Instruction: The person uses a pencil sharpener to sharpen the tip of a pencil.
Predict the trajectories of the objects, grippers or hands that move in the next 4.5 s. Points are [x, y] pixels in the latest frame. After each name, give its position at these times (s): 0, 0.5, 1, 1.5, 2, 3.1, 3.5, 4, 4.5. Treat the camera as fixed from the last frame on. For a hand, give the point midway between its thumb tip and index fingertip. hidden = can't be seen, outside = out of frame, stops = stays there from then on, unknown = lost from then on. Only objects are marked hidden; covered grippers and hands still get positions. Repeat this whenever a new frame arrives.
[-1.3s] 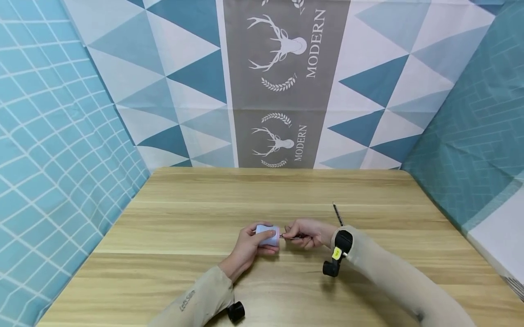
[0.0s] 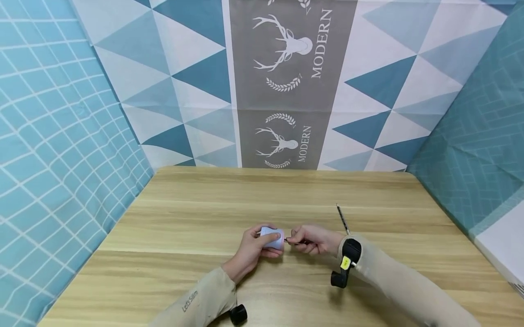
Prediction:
black pencil: [296, 243] [293, 232] [293, 234] [295, 239] [290, 233] [292, 234] [292, 235] [295, 239] [289, 234]

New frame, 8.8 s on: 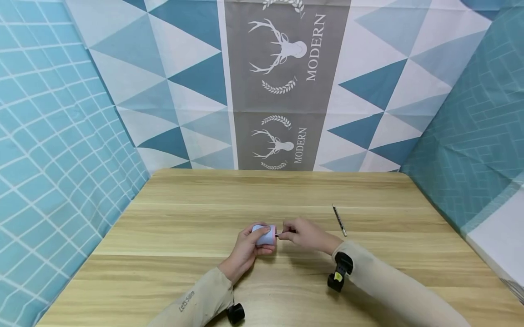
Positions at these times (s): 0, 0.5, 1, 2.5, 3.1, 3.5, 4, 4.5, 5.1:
black pencil: [286, 235] [289, 238] [283, 234] [286, 235] [291, 238] [294, 240] [305, 236] [305, 236] [288, 237]
right hand: [279, 241] [279, 240] [275, 238] [278, 241] [284, 240] [285, 243] [299, 241] [299, 241] [279, 243]

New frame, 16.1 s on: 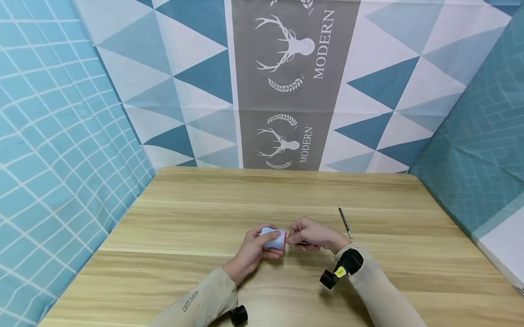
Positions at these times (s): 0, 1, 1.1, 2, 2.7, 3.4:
blue and pink pencil sharpener: [273, 238] [269, 234] [269, 234] [272, 233] [261, 216] [250, 210]
black pencil: [299, 243] [330, 217] [337, 211] [360, 221] stops
left hand: [275, 234] [268, 229] [269, 229] [272, 228] [261, 211] [248, 212]
right hand: [287, 245] [317, 214] [326, 208] [351, 217] [351, 217] [355, 210]

